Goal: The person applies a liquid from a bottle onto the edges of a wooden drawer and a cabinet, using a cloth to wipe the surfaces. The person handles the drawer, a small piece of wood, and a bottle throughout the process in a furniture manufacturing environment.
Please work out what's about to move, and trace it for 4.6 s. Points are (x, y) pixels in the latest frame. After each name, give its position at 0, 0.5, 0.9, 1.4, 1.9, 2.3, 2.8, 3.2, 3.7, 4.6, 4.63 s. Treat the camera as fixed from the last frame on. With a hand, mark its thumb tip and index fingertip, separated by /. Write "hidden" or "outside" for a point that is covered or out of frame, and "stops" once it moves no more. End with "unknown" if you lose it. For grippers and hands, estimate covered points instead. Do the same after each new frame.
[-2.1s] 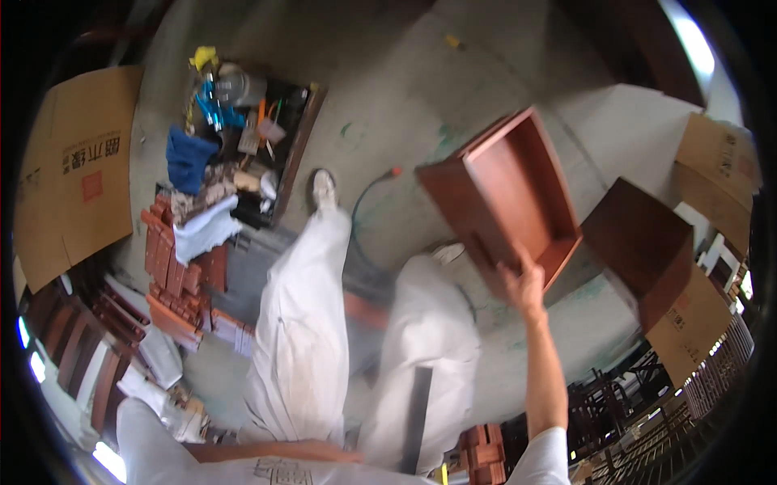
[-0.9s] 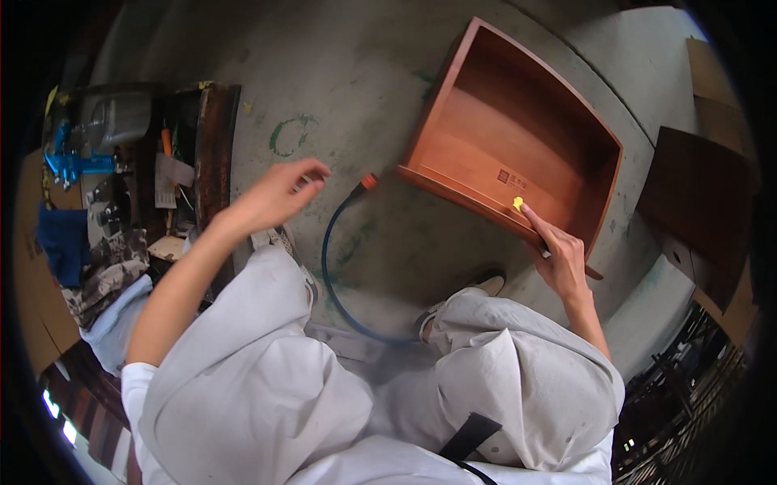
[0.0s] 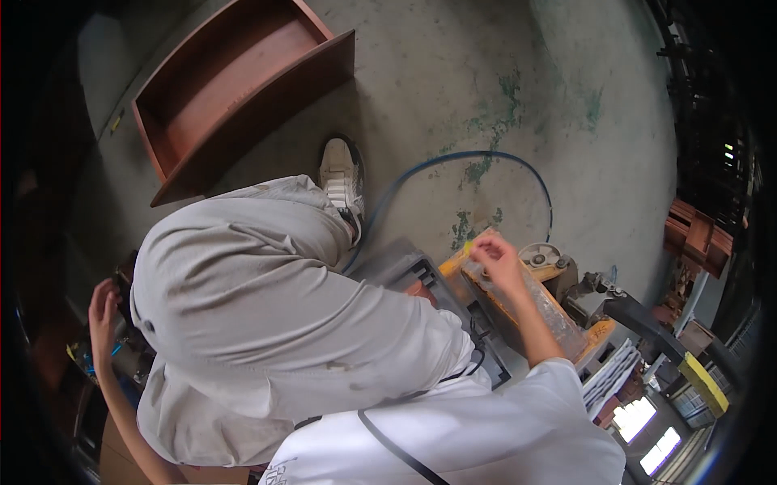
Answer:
small piece of yellow tape: (467, 249) (460, 56) (63, 360) (77, 377) (69, 359) stops
left hand: (110, 292)/(111, 280) (87, 371)/(62, 335) unknown
right hand: (472, 250)/(473, 245) (465, 70)/(464, 69) (73, 391)/(58, 393) (78, 325)/(73, 316) (49, 244)/(51, 237) unknown

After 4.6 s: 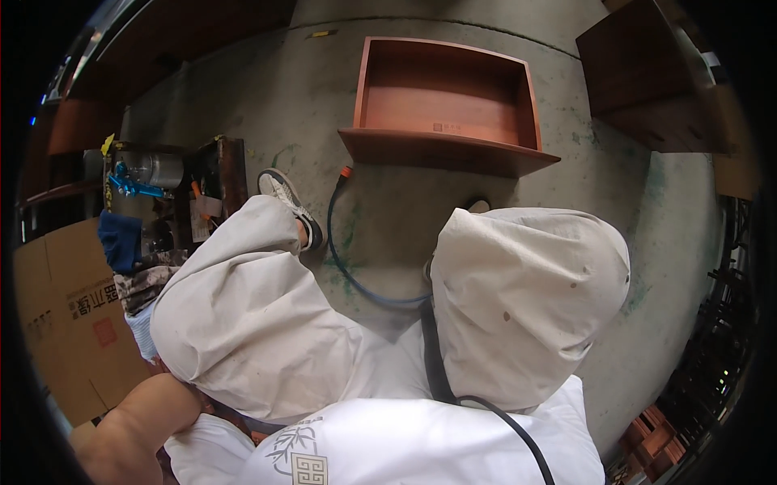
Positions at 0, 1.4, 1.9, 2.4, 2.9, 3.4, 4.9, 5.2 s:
wooden drawer: (447, 107) (447, 107) (445, 101) (425, 100) (369, 110) stops
blue air hose with orange coupler: (339, 264) (596, 316) hidden hidden hidden hidden (638, 306) (638, 306)
blade with yellow taped grip: (323, 34) (323, 34) (323, 34) (323, 34) (323, 34) (323, 34) (339, 44) (361, 35)
left hand: outside/(285, 452) (158, 159)/(169, 173) (346, 122)/(345, 133) (354, 137)/(354, 135) (291, 153)/(294, 149) (292, 146)/(292, 151) (267, 52)/(265, 52) (277, 26)/(280, 20)
right hand: (538, 250)/(536, 255) (608, 252)/(612, 251) (546, 136)/(545, 138) (538, 133)/(542, 136) (484, 127)/(495, 129) (476, 112)/(497, 121) (354, 33)/(351, 31) (381, 34)/(370, 28)

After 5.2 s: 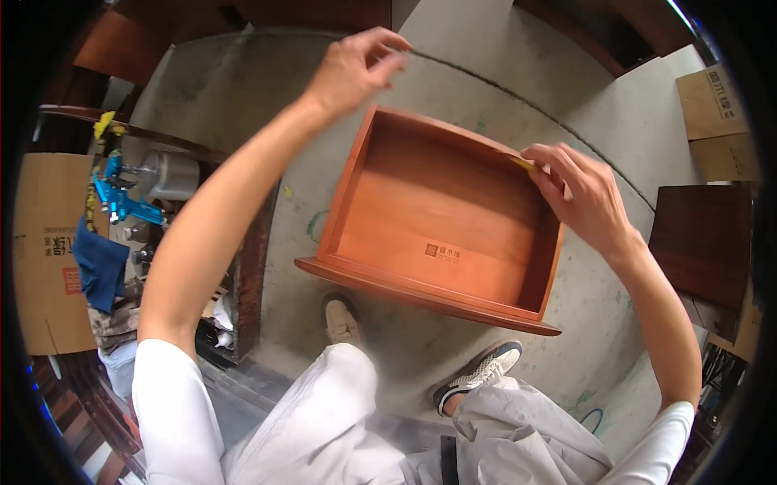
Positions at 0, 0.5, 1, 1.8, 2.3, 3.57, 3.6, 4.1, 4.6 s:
blade with yellow taped grip: (520, 161) hidden outside outside outside outside outside outside outside
small brown filler stick: (372, 117) outside outside outside outside outside outside outside outside
left hand: (403, 59)/(408, 50) outside outside outside outside outside outside outside outside
right hand: (542, 175)/(537, 161) outside outside outside outside outside outside outside outside

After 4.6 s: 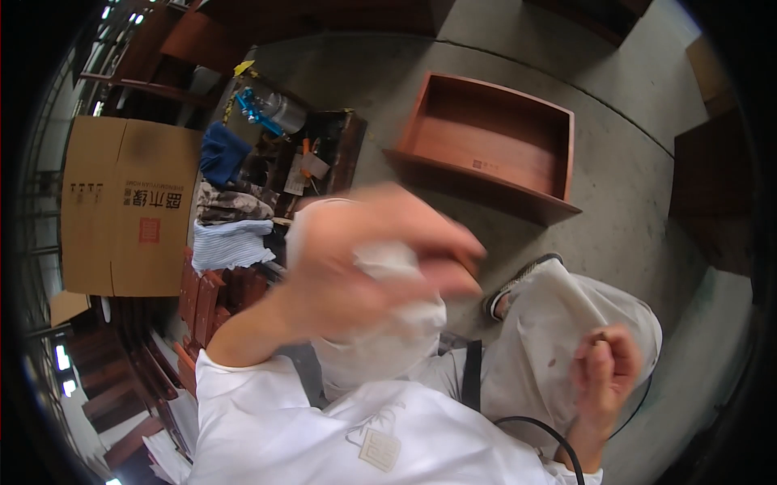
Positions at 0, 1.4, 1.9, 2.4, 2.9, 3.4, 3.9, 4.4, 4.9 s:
blade with yellow taped grip: (599, 341) (589, 224) (588, 227) (575, 233) (575, 263) (579, 265) (580, 263) (569, 251) (577, 228)
left hand: (456, 274)/(469, 246) (580, 220)/(588, 204) (582, 222)/(588, 210) (569, 223)/(572, 217) (552, 256)/(558, 247) (559, 260)/(564, 251) (558, 261)/(563, 252) (549, 243)/(551, 239) (544, 203)/(538, 198)
right hand: (597, 345)/(583, 350) (589, 228)/(587, 210) (587, 232)/(587, 213) (576, 236)/(574, 221) (559, 260)/(561, 259) (565, 263)/(564, 266) (568, 263)/(566, 264) (555, 247)/(558, 247) (563, 220)/(567, 220)

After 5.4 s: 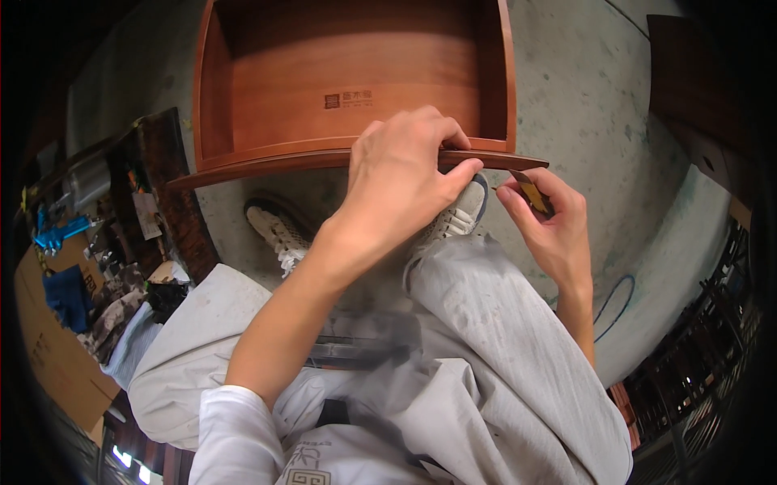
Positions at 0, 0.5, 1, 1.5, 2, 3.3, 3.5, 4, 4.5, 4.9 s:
blade with yellow taped grip: (532, 194) (611, 163) (157, 378) (164, 285) (190, 232) (162, 220) stops
small white glue bottle: hidden hidden hidden hidden hidden (203, 293) (204, 296) (196, 302) (83, 288) (134, 147)
pinkish sandpaper piece: hidden (146, 207) (146, 207) (146, 207) (146, 207) (146, 207) (146, 207) (140, 210) (556, 190) (592, 134)
left hand: (466, 161)/(454, 148) (549, 217)/(563, 183) (124, 448)/(111, 435) (139, 329)/(131, 321) (164, 257)/(167, 253) (208, 296)/(199, 294) (208, 300)/(198, 299) (200, 303)/(190, 304) (91, 293)/(74, 282) (126, 161)/(120, 146)
right hand: (505, 192)/(513, 188) (573, 182)/(561, 175) (125, 473)/(144, 438) (144, 318)/(156, 315) (209, 253)/(201, 227) (220, 253)/(219, 243) (153, 208)/(156, 200) (158, 185)/(156, 175) (574, 193)/(565, 185) (590, 145)/(576, 145)

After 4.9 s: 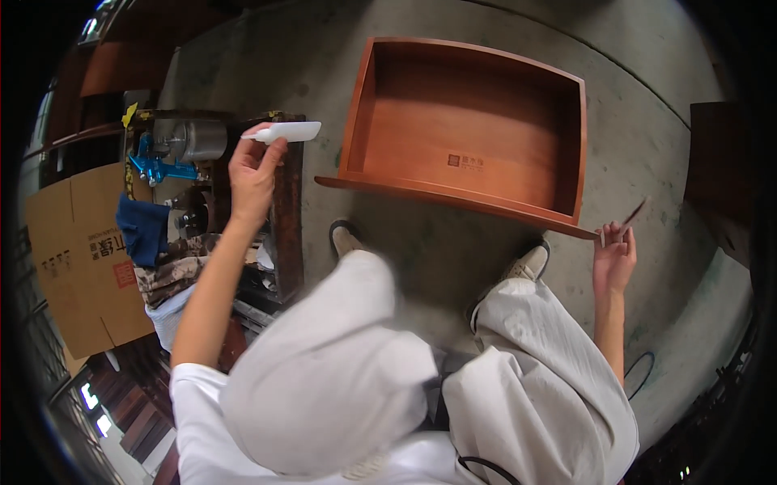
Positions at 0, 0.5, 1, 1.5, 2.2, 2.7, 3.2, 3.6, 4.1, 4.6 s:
wooden drawer: (464, 136) (468, 138) (461, 118) (454, 122) (449, 111) stops
small white glue bottle: (289, 132) (325, 150) (307, 151) (312, 168) (328, 205) (457, 203) (493, 236) (510, 234) (502, 229) hidden
pinkish sandpaper piece: (631, 218) (619, 210) (639, 177) (622, 150) (564, 254) hidden hidden hidden hidden hidden
light blue striped cloth: (170, 315) (170, 315) (170, 315) (170, 315) (170, 315) (170, 315) (170, 315) (170, 315) (160, 334) (95, 378)
left hand: (280, 140)/(274, 125) (315, 152)/(315, 150) (293, 158)/(298, 156) (302, 172)/(304, 167) (334, 213)/(324, 191) (434, 226)/(433, 198) (286, 275)/(280, 265) (198, 316)/(183, 310) (148, 355)/(139, 347) (86, 411)/(62, 364)
right hand: (630, 227)/(620, 226) (616, 226)/(602, 231) (636, 190)/(623, 199) (621, 164)/(609, 172) (586, 259)/(593, 250) (468, 218)/(455, 183) (490, 245)/(481, 231) (507, 241)/(500, 227) (494, 236)/(494, 221) (605, 224)/(607, 186)

